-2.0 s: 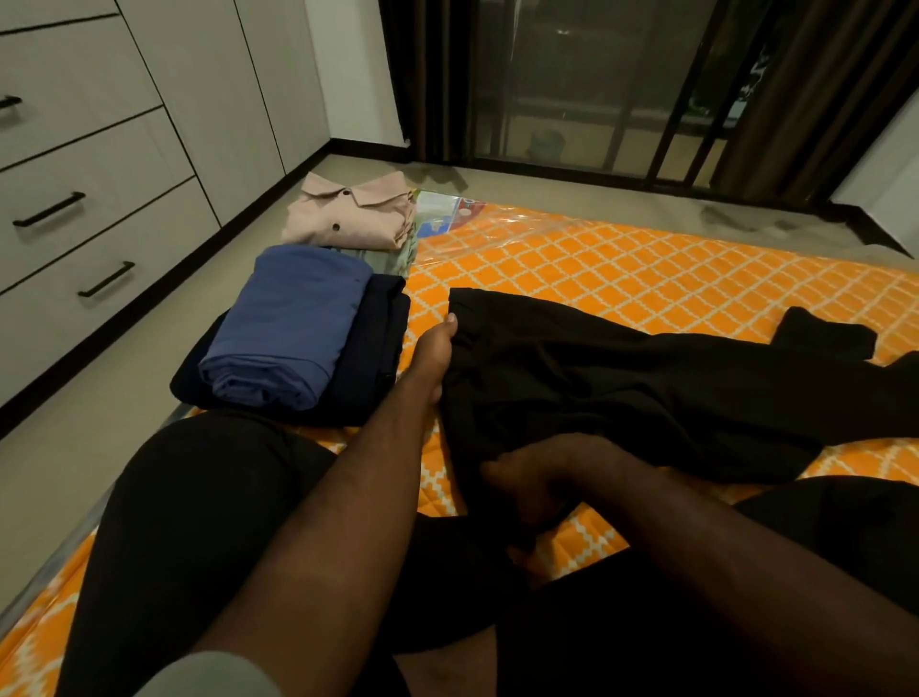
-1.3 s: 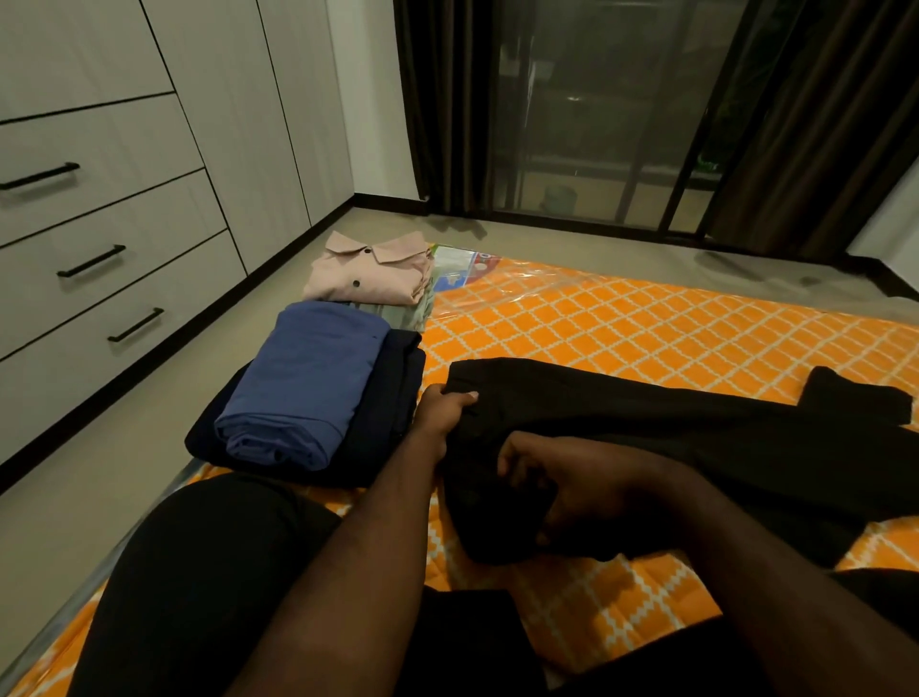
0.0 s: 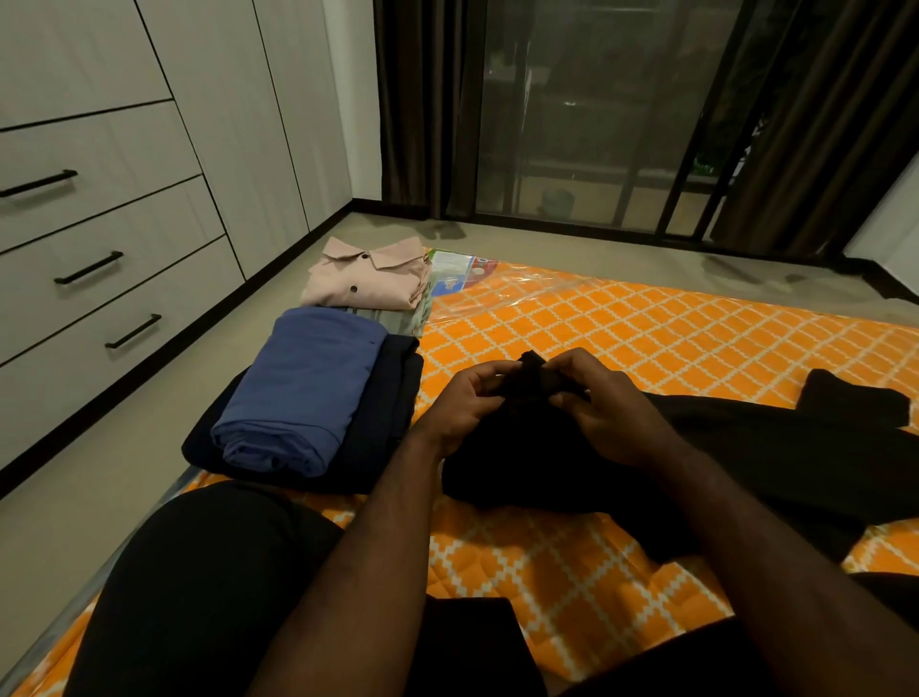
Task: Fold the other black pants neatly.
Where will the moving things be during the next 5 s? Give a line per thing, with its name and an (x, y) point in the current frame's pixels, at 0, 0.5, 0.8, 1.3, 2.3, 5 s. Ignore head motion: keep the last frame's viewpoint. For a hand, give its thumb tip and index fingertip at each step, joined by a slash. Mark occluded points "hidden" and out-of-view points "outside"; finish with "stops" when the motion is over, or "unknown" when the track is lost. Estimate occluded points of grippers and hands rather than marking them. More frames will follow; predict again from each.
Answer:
black pants: (689, 453) (689, 451) (689, 449) (652, 450) outside (687, 83)
left hand: (511, 401)/(521, 368) (521, 404)/(535, 371) (524, 393)/(529, 366) (510, 407)/(490, 369) outside outside
right hand: (554, 394)/(544, 371) (560, 379)/(555, 347) (550, 398)/(540, 360) (614, 335)/(613, 311) unknown

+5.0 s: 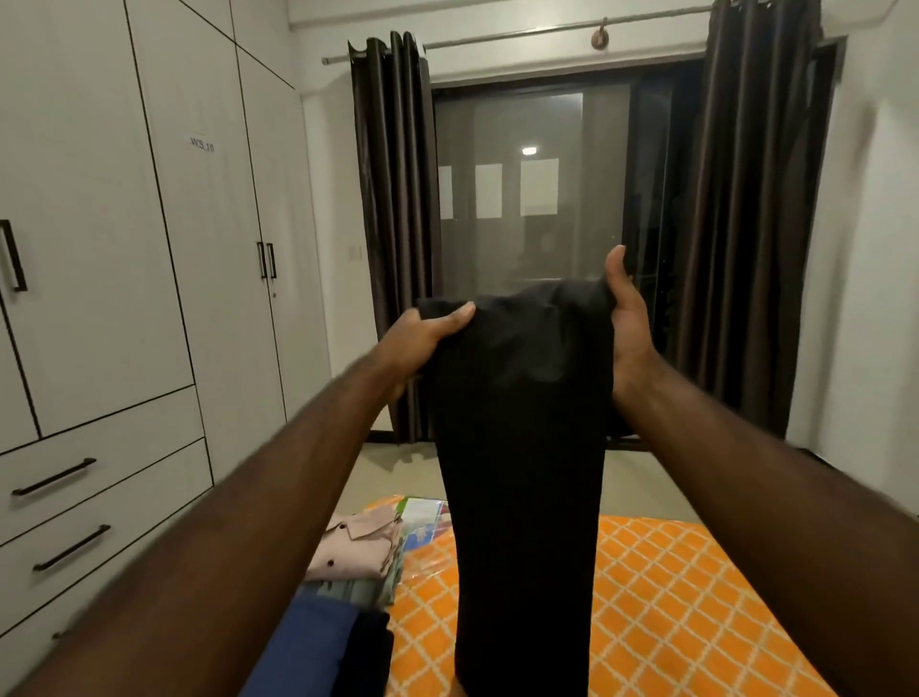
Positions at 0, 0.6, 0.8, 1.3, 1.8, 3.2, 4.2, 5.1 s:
black pants: (523, 481) (529, 501) (538, 507) (528, 514) (527, 549) (532, 599) (536, 605) (502, 443)
left hand: (478, 302)/(461, 315) (474, 341)/(477, 342) (466, 361)/(455, 314) (465, 354)/(438, 291) (452, 368)/(450, 367) (444, 399)/(466, 398) (473, 467)/(472, 443) (470, 340)/(473, 345)
right hand: (612, 250)/(536, 292) (565, 317)/(558, 325) (574, 326)/(570, 338) (563, 382)/(557, 377) (558, 382)/(560, 386) (575, 408)/(579, 412) (592, 452)/(585, 438) (555, 359)/(551, 360)

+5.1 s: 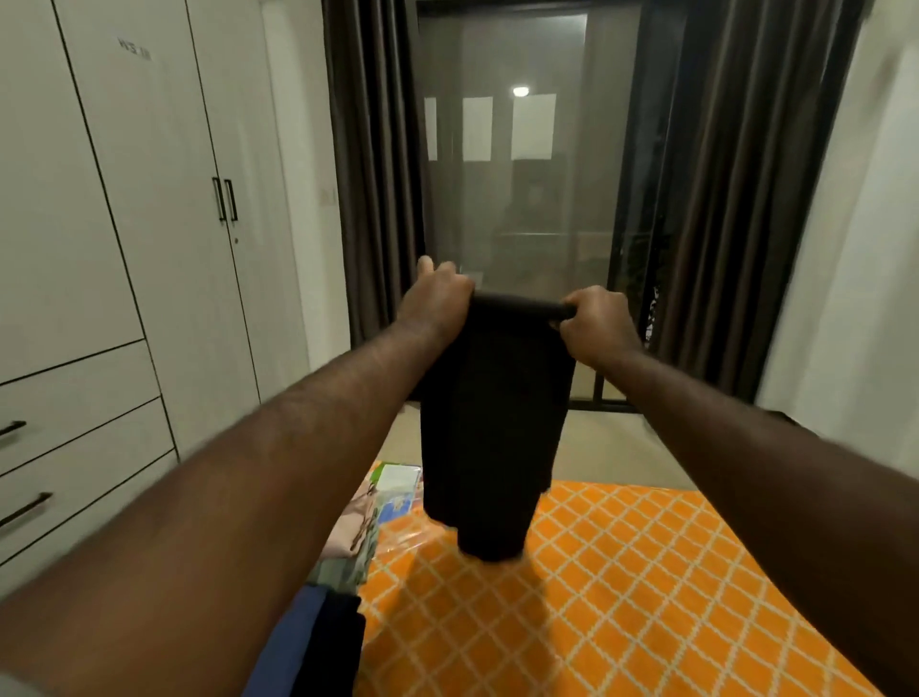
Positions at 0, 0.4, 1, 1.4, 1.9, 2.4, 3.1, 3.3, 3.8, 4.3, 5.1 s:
black pants: (492, 417) (479, 550) (473, 653) (475, 658) (475, 649) (473, 636) (474, 619) (476, 633) (477, 655) (479, 651) (482, 673)
left hand: (456, 293)/(460, 299) (438, 597)/(443, 581) outside outside/(424, 690) outside/(427, 696) outside/(434, 691) (418, 668)/(417, 669) (420, 653)/(405, 656) (417, 692)/(416, 661) outside/(418, 668) (409, 661)/(394, 677)
right hand: (559, 319)/(554, 320) (550, 622)/(536, 617) outside outside/(520, 696) outside outside (541, 675)/(538, 648) (544, 659)/(542, 655) (544, 696)/(536, 665) outside/(533, 662) (549, 670)/outside

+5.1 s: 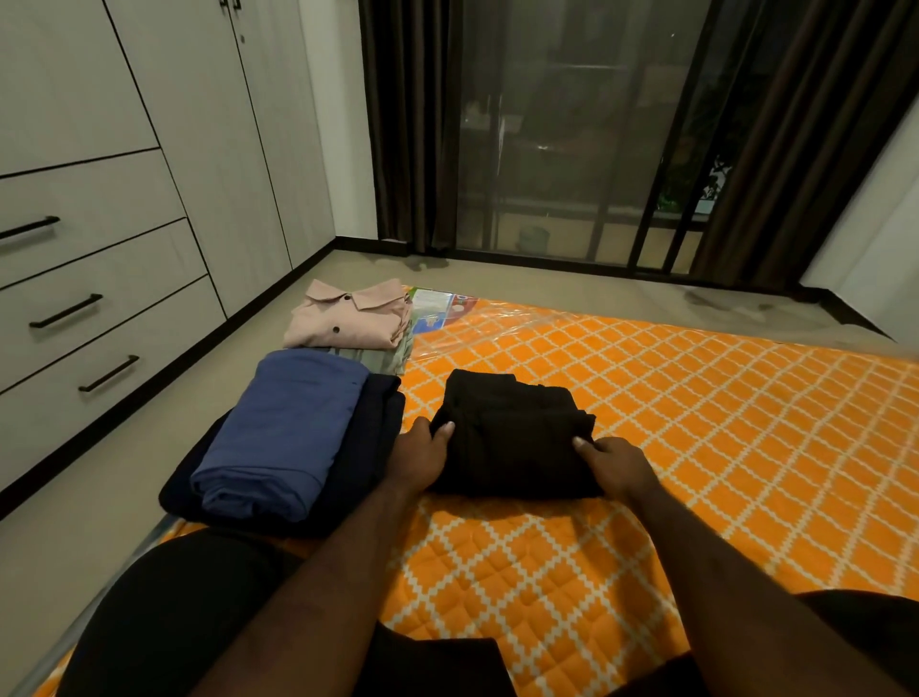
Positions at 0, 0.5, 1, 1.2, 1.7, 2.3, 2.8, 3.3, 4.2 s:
black pants: (514, 437) (520, 442) (547, 452) (544, 440) (519, 459) (505, 481) (512, 489) (508, 486) (346, 384)
left hand: (448, 421)/(434, 435) (444, 483)/(471, 414) (481, 433)/(479, 428) (482, 421)/(477, 420) (436, 439)/(417, 419) (505, 474)/(506, 440) (505, 460)/(471, 443) (517, 464)/(497, 464) (357, 343)/(353, 358)
right hand: (576, 440)/(587, 465) (582, 453)/(596, 454) (599, 433)/(609, 469) (616, 386)/(595, 425) (558, 451)/(576, 409) (500, 434)/(498, 420) (513, 443)/(528, 448) (522, 443)/(541, 472) (382, 354)/(370, 361)

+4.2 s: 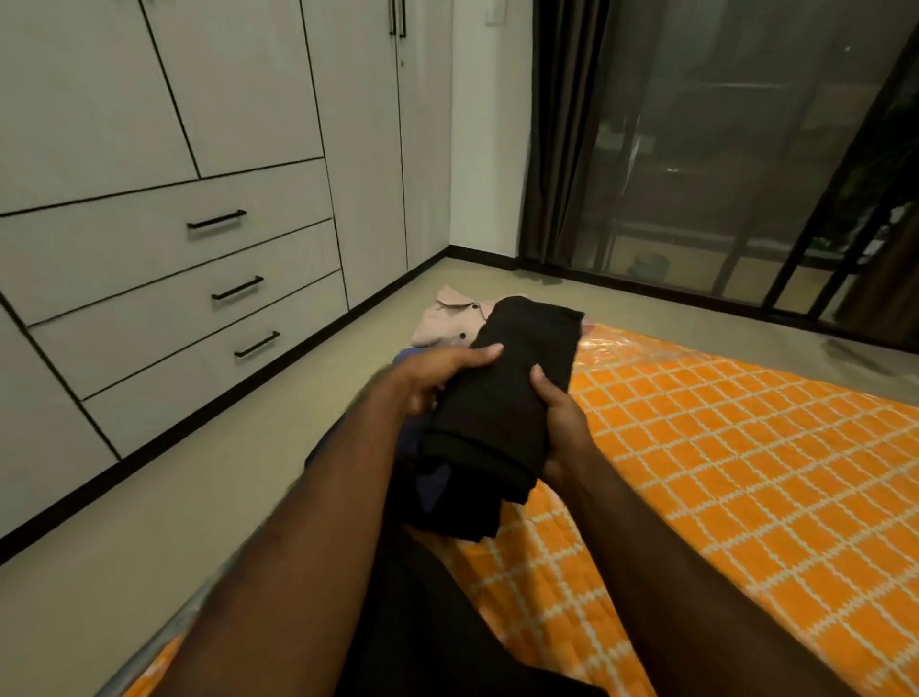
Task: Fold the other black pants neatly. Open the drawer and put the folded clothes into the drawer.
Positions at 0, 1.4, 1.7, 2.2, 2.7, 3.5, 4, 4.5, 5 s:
black pants: (505, 395) (449, 419) (451, 423) (439, 415) (439, 415) (439, 415) (439, 415) (439, 415) hidden
left hand: (510, 356)/(498, 369) (440, 403)/(422, 345) (445, 396)/(421, 337) (487, 348)/(459, 278) (477, 344)/(458, 234) (285, 356)/(237, 323) (237, 328)/(211, 321) (242, 302)/(223, 298) (125, 241)/(112, 251)
right hand: (527, 370)/(508, 374) (419, 365)/(428, 348) (423, 363)/(435, 348) (451, 322)/(465, 296) (437, 287)/(458, 271) (291, 380)/(336, 328) (264, 311)/(286, 286) (254, 296)/(276, 284) (133, 218)/(163, 217)

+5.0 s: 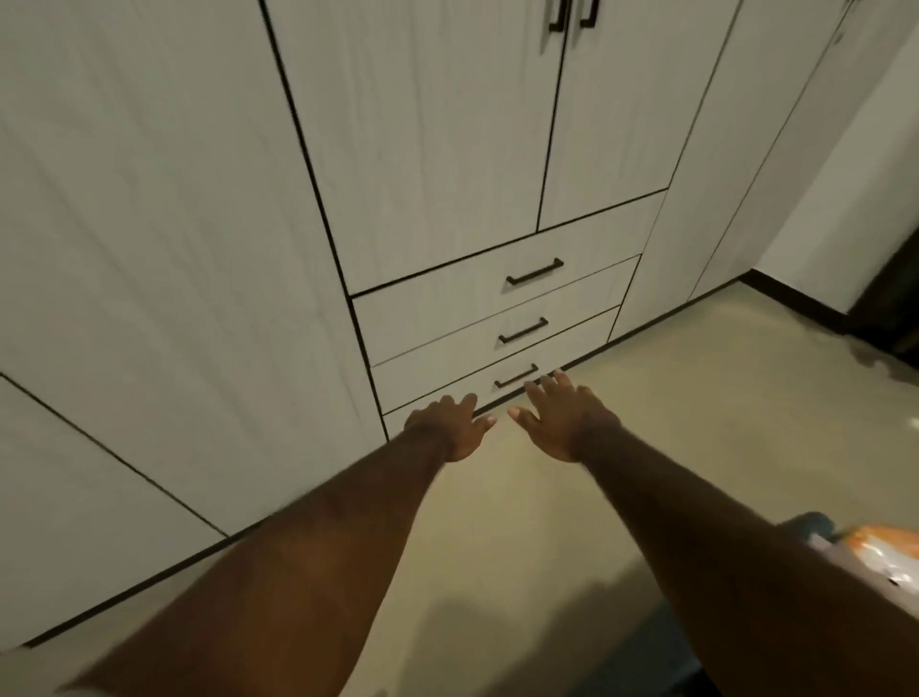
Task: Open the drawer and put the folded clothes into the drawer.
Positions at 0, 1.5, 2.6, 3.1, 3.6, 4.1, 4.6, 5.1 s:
white drawer with black handle: (533, 273) (533, 273) (536, 271) (541, 269) (576, 259) (573, 274) (572, 282) (596, 299)
left hand: (493, 412)/(470, 392) (498, 263)/(482, 248) (515, 271)/(503, 263) (499, 291)/(487, 287) (491, 331)/(475, 325) (490, 381)/(477, 367) (528, 367)/(492, 375) (593, 417)/(538, 426)
right hand: (513, 407)/(530, 378) (494, 261)/(503, 267) (501, 295)/(509, 299) (510, 299)/(519, 298) (514, 328)/(522, 331) (487, 372)/(509, 338) (570, 355)/(544, 375) (670, 420)/(618, 419)

